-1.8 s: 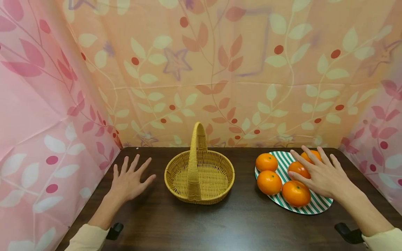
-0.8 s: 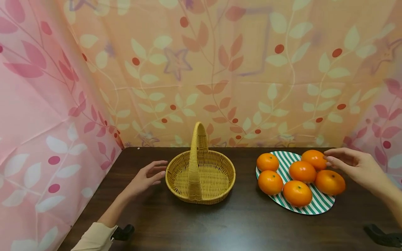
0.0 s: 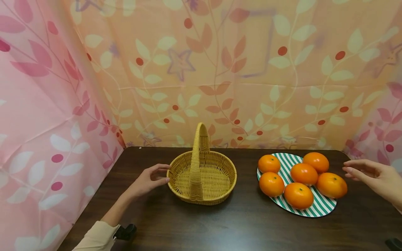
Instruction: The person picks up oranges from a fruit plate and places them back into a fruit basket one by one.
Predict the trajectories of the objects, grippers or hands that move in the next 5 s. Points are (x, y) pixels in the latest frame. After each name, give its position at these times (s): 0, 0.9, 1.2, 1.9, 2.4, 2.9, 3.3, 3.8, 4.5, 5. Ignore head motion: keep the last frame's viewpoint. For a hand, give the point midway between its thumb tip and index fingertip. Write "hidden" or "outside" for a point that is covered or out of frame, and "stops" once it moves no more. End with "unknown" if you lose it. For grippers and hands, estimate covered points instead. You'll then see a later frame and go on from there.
orange: (332, 185) (332, 185) (332, 185) (343, 182) (334, 162) (303, 152) (283, 150) (260, 152) (236, 158) (226, 168)
right hand: (347, 169) (341, 179) (337, 183) (346, 180) (339, 161) (309, 151) (287, 148) (264, 150) (238, 157) (228, 167)

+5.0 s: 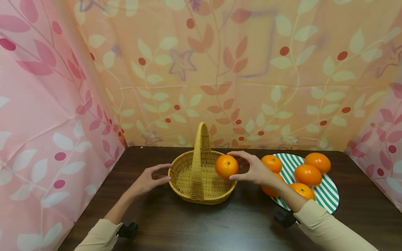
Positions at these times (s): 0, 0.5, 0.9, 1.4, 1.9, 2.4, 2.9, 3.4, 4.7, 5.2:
orange: (227, 167) (224, 172) (215, 183) stops
right hand: (229, 166) (225, 172) (231, 171) (250, 164) (267, 163) (290, 168) (309, 178) (310, 190) (304, 198) (312, 191)

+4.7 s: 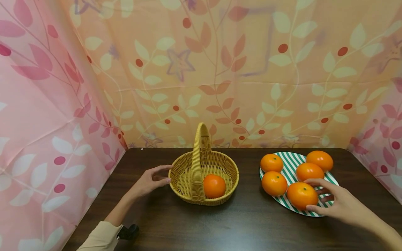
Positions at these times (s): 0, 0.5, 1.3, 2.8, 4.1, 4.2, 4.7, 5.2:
orange: (302, 196) (308, 188) (297, 171) (242, 158) (225, 168) (225, 169) (184, 174) (184, 174)
right hand: (307, 197) (314, 189) (303, 171) (247, 157) (229, 167) (230, 166) (244, 164) (261, 163)

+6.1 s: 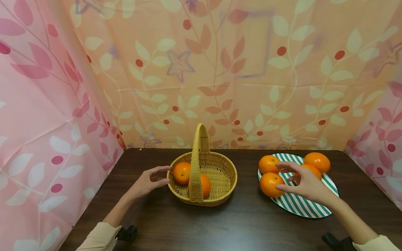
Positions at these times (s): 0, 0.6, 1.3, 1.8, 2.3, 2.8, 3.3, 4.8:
orange: (272, 185) (272, 185) (272, 185) (270, 179) (266, 171) (256, 167) (242, 166) (224, 175)
right hand: (277, 177) (274, 185) (273, 184) (272, 178) (270, 171) (260, 166) (246, 166) (228, 174)

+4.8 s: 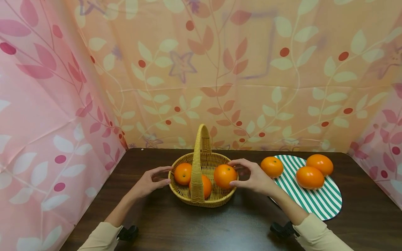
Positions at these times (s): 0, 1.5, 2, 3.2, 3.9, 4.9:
orange: (272, 167) (272, 167) (272, 167) (272, 167) (273, 168) (265, 160)
right hand: (230, 175) (272, 168) (279, 160) (273, 163) (272, 164) (266, 156)

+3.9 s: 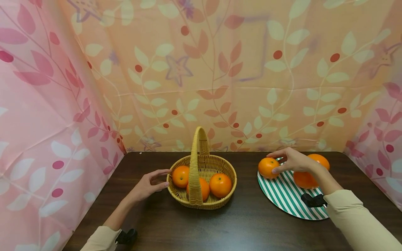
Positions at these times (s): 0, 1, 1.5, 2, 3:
orange: (269, 168) (259, 160) (249, 156) (240, 154) (220, 161)
right hand: (270, 164) (263, 157) (253, 154) (244, 152) (223, 159)

